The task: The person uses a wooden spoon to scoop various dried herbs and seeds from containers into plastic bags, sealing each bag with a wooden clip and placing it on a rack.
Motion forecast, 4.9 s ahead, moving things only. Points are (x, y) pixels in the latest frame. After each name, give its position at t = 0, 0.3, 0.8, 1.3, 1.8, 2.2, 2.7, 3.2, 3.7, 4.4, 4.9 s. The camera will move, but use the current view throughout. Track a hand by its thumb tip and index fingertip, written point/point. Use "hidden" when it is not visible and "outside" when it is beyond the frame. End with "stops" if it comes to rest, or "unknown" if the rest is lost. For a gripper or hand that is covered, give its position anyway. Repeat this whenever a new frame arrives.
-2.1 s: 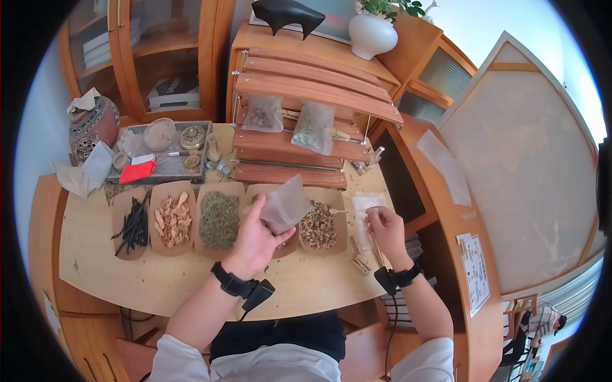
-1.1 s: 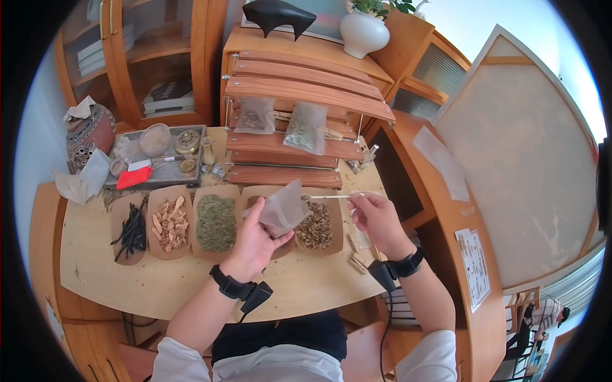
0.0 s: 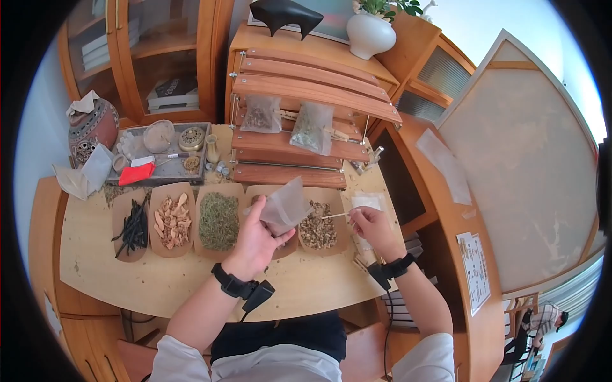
small wooden spoon: (338, 215) (332, 219) (339, 195) (344, 214) (334, 218) (336, 196) (337, 221) (336, 217) (337, 200) (332, 225) (335, 198)
right hand: (353, 213)/(349, 217) (347, 217)/(345, 225) (361, 197)/(356, 203) (362, 212)/(357, 216) (351, 217)/(348, 223) (361, 197)/(356, 205) (357, 218)/(353, 224) (354, 216)/(352, 223) (364, 199)/(358, 207) (349, 223)/(348, 231) (361, 198)/(355, 204)

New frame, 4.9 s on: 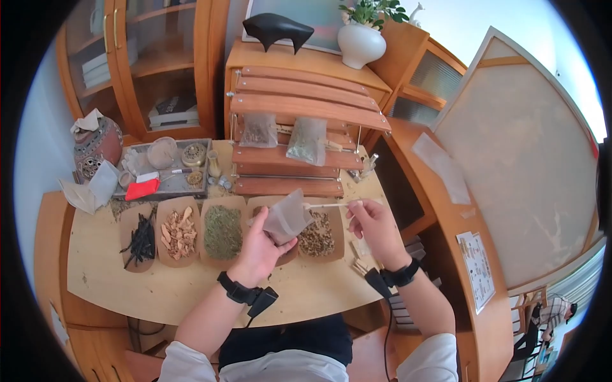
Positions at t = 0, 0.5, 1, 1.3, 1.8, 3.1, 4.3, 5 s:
translucent sachet bag: (287, 217) (279, 211) (275, 208) (275, 209) (277, 210) (273, 206) (283, 212) (287, 215)
small wooden spoon: (331, 205) (363, 249) (361, 256) (359, 257) (356, 257) (340, 241) (333, 238) (341, 203)
left hand: (264, 208)/(279, 210) (254, 207)/(272, 205) (249, 206)/(270, 202) (252, 206)/(269, 204) (254, 208)/(273, 204) (247, 204)/(268, 199) (257, 205)/(276, 206) (263, 208)/(278, 209)
right hand: (355, 205)/(350, 211) (382, 259)/(377, 268) (380, 267)/(374, 272) (379, 267)/(372, 271) (378, 266)/(372, 273) (353, 247)/(353, 245) (350, 236)/(348, 244) (368, 204)/(361, 209)

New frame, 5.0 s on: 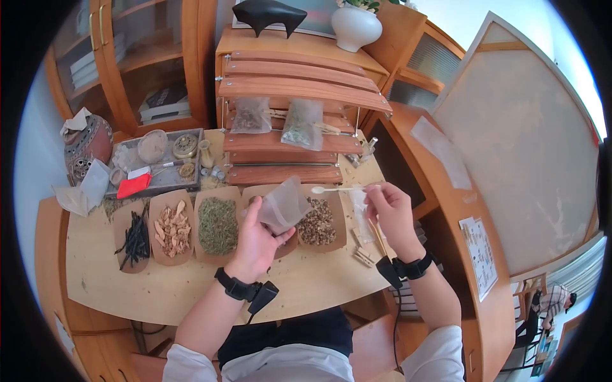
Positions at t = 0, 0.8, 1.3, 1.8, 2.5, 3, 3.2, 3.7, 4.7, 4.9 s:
small wooden spoon: (341, 189) (332, 217) (328, 191) (336, 220) (342, 197) (348, 201) (334, 213) (332, 213) (333, 213) (322, 214)
right hand: (370, 189)/(362, 195) (350, 214)/(348, 222) (359, 189)/(352, 197) (354, 216)/(350, 221) (362, 198)/(357, 204) (365, 199)/(360, 203) (352, 210)/(348, 215) (351, 211)/(349, 218) (348, 212)/(347, 213) (342, 213)/(341, 213)

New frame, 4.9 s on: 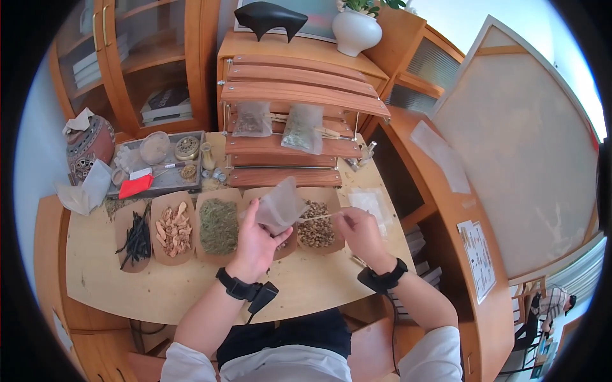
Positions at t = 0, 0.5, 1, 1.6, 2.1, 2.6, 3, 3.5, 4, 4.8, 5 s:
translucent sachet bag: (280, 205) (280, 204) (281, 205) (281, 206) (281, 205) (280, 205) (282, 206) (281, 207) (273, 201) (259, 191) (262, 191)
small wooden spoon: (321, 217) (339, 206) (328, 218) (340, 191) (332, 221) (336, 202) (342, 196) (330, 224) (336, 193) (301, 242) (288, 249)
right hand: (341, 215)/(340, 215) (357, 205)/(352, 209) (345, 215)/(344, 223) (364, 191)/(358, 197) (346, 218)/(345, 226) (356, 202)/(351, 208) (364, 195)/(359, 201) (345, 220)/(344, 228) (359, 194)/(355, 202) (319, 251)/(317, 245) (299, 262)/(299, 247)

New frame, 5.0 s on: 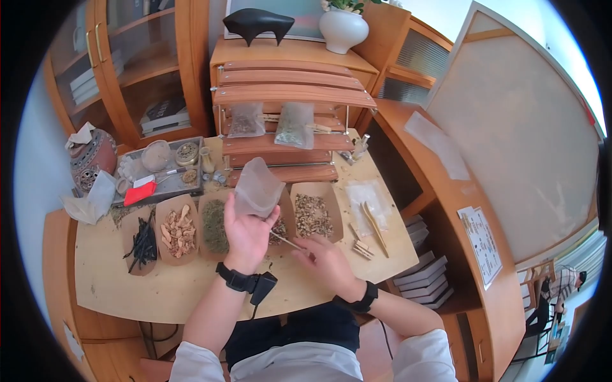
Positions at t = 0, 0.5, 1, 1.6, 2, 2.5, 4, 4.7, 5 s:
wooden tongs: (375, 228) (371, 221) (377, 206) (342, 222) (331, 222) (321, 213) (377, 214) (374, 226) (374, 226)
right hand: (298, 253)/(297, 239) (375, 232)/(381, 223) (383, 225)/(386, 221) (355, 228)/(360, 225) (344, 228)/(348, 224) (330, 221)/(337, 221) (382, 224)/(386, 221) (297, 272)/(299, 254) (294, 270)/(294, 254)

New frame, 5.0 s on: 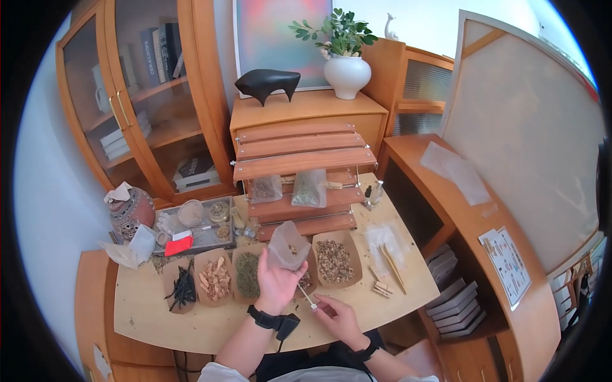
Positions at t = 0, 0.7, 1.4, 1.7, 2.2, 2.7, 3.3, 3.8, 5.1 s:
translucent sachet bag: (288, 245) (285, 244) (279, 242) (282, 244) (286, 245) (295, 250) stops
small wooden spoon: (304, 293) (318, 286) (338, 262) (337, 257) (331, 243) (346, 250) (349, 263) (348, 258) (346, 265)
left hand: (263, 249)/(284, 240) (261, 248)/(279, 237) (255, 247)/(275, 237) (259, 248)/(278, 238) (261, 248)/(281, 239) (271, 248)/(291, 243) stops
right hand: (315, 311)/(315, 297) (339, 301)/(336, 295) (345, 271)/(345, 263) (337, 259)/(337, 253) (341, 244)/(339, 242) (366, 249)/(364, 250) (363, 258)/(361, 266) (366, 254)/(363, 260) (360, 260)/(358, 268)

